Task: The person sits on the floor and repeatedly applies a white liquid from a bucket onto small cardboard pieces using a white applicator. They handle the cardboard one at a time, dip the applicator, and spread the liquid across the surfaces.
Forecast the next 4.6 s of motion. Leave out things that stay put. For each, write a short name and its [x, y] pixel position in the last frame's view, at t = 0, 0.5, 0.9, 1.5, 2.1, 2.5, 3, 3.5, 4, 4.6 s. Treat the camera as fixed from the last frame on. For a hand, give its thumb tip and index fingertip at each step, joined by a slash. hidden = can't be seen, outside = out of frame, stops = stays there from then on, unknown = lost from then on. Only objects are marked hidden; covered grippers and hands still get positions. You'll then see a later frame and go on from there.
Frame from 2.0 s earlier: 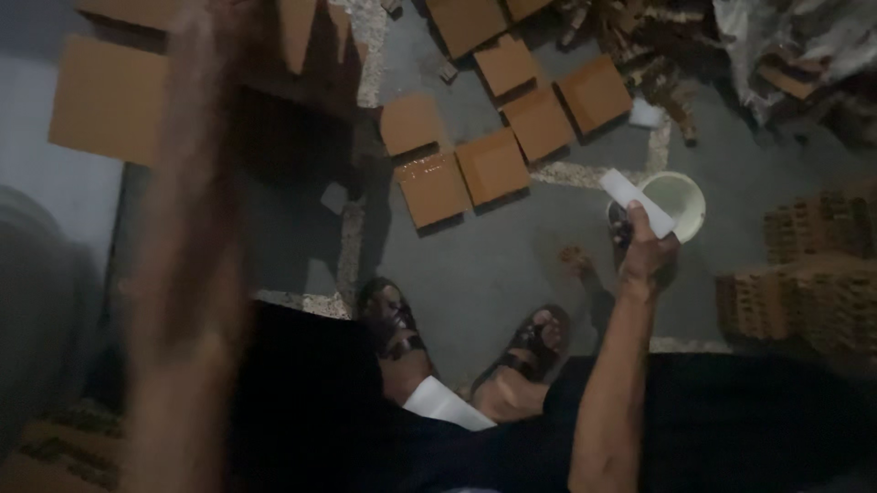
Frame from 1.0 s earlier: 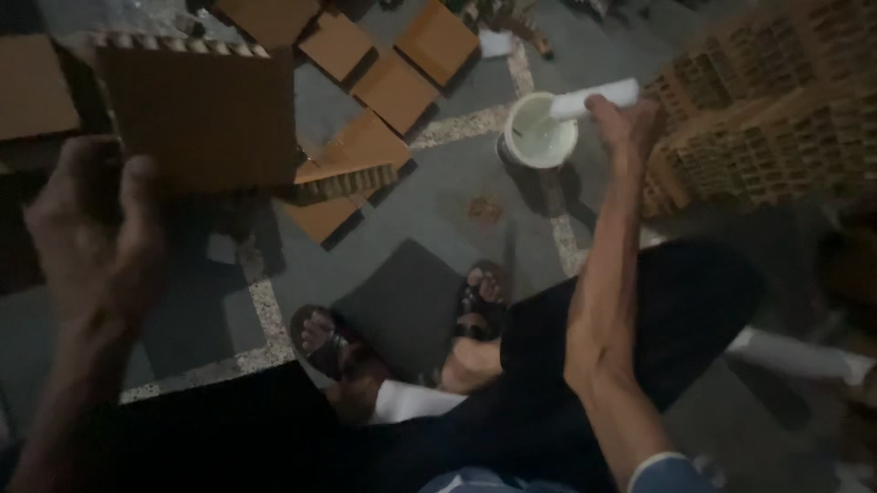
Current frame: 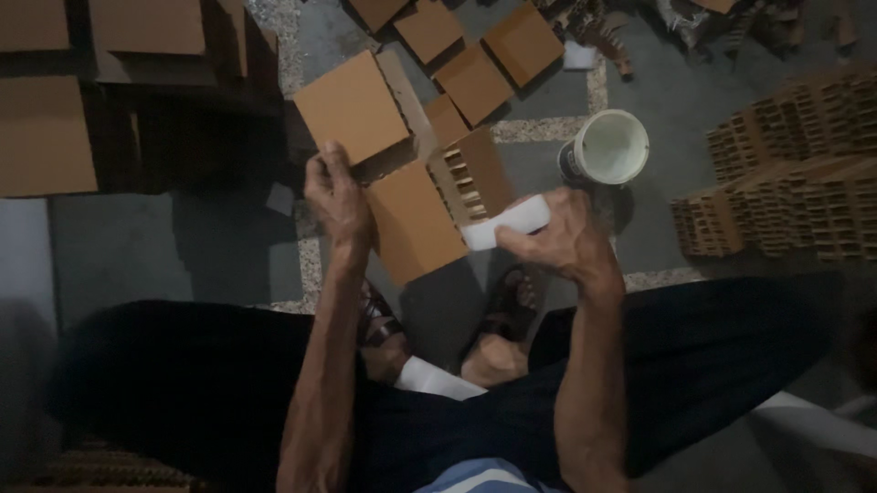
white foam applicator: [508, 223] [501, 209] [500, 152] [503, 197] [619, 156] [634, 155] [636, 153] [529, 172] [513, 121] [508, 198]
three-panel honeycomb cardboard piece: [406, 167] [409, 169] [420, 176] [414, 174] [428, 168] [452, 203] [457, 211] [453, 206] [452, 210] [442, 204]
left hand: [333, 145]/[351, 154] [334, 150]/[360, 167] [355, 159]/[381, 164] [359, 157]/[380, 166] [377, 173]/[374, 170] [396, 179]/[405, 170] [436, 190]/[422, 167] [426, 185]/[396, 153] [428, 189]/[399, 152] [421, 189]/[405, 157]
right hand: [503, 230]/[509, 215] [497, 219]/[499, 201] [501, 154]/[508, 144] [500, 213]/[502, 187] [637, 159]/[641, 152] [623, 156]/[643, 149] [649, 141]/[650, 157] [535, 170]/[540, 158] [503, 116]/[516, 109] [508, 194]/[515, 188]

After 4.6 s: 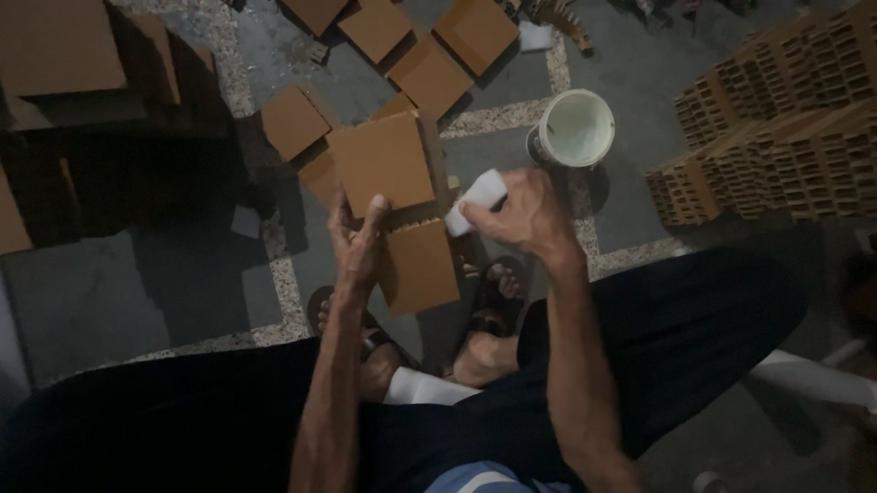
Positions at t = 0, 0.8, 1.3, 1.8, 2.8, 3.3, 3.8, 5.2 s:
white foam applicator: [476, 201] [490, 111] [508, 111] [513, 117] [637, 118] [590, 134] [623, 103] [481, 177]
three-panel honeycomb cardboard piece: [408, 214] [430, 224] [437, 230] [441, 232] [403, 197] [396, 194] [395, 168] [408, 152]
left hand: [384, 202]/[366, 169] [395, 207]/[381, 172] [400, 211]/[390, 174] [402, 212]/[395, 175] [338, 188]/[366, 172] [324, 195]/[350, 172] [340, 196]/[358, 173] [391, 199]/[402, 173]
right hand: [474, 198]/[482, 190] [484, 119]/[490, 114] [502, 114]/[506, 123] [508, 122]/[514, 128] [624, 126]/[631, 119] [581, 142]/[598, 130] [619, 108]/[631, 108] [474, 182]/[500, 177]

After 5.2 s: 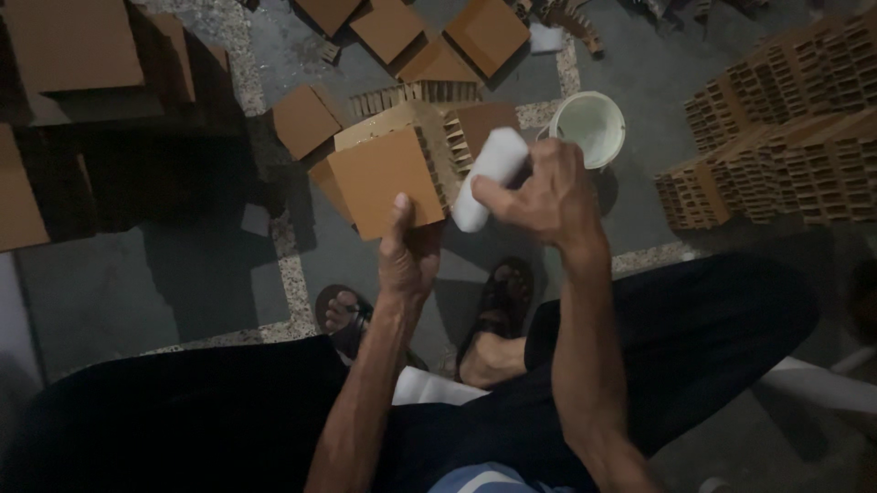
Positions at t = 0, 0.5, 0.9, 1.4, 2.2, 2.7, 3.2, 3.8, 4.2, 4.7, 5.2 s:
white foam applicator: [489, 178] [483, 169] [491, 114] [504, 120] [508, 213] [514, 200] [636, 165] [599, 125] [621, 104] [505, 208] [463, 255]
three-panel honeycomb cardboard piece: [417, 153] [413, 152] [419, 154] [421, 149] [405, 150] [427, 150] [456, 161] [443, 209] stops
left hand: [400, 199]/[410, 175] [401, 198]/[415, 177] [408, 201]/[415, 179] [405, 196]/[417, 172] [402, 196]/[415, 174] [423, 200]/[432, 177] [428, 221]/[424, 212] [404, 258]/[381, 262] [418, 259]/[392, 263] [422, 259]/[400, 261] [423, 261]/[404, 262]
right hand: [481, 183]/[507, 178] [483, 178]/[498, 169] [486, 128]/[498, 110] [493, 131]/[506, 109] [501, 209]/[512, 189] [502, 209]/[508, 188] [630, 167]/[639, 157] [589, 133]/[610, 124] [614, 107]/[632, 109] [503, 211]/[511, 207] [453, 257]/[461, 249]

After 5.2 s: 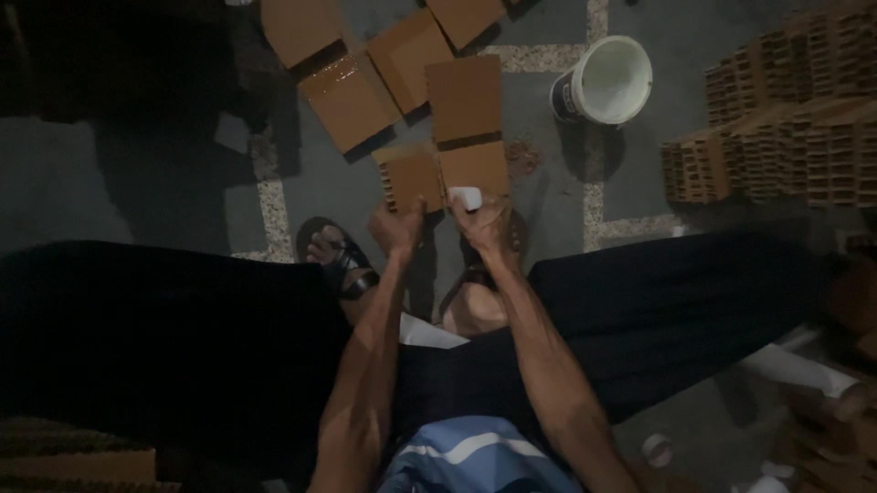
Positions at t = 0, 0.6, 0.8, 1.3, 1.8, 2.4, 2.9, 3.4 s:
white foam applicator: [466, 197] [463, 168] [465, 195] [570, 115] [619, 75] [641, 88] [475, 148] [459, 153]
three-panel honeycomb cardboard piece: [449, 147] [450, 145] [450, 148] [455, 160] [449, 163] [457, 165] [449, 170] [455, 175]
left hand: [421, 199]/[399, 197] [424, 200]/[398, 200] [425, 200]/[402, 198] [426, 216]/[410, 219] [422, 217]/[404, 222] [420, 210]/[405, 220] [421, 211]/[413, 223] [425, 212]/[412, 225]
right hand: [456, 198]/[464, 191] [452, 165]/[461, 161] [456, 192]/[463, 181] [556, 116]/[572, 117] [602, 83]/[632, 81] [637, 86]/[646, 98] [467, 151]/[475, 145] [451, 153]/[457, 150]

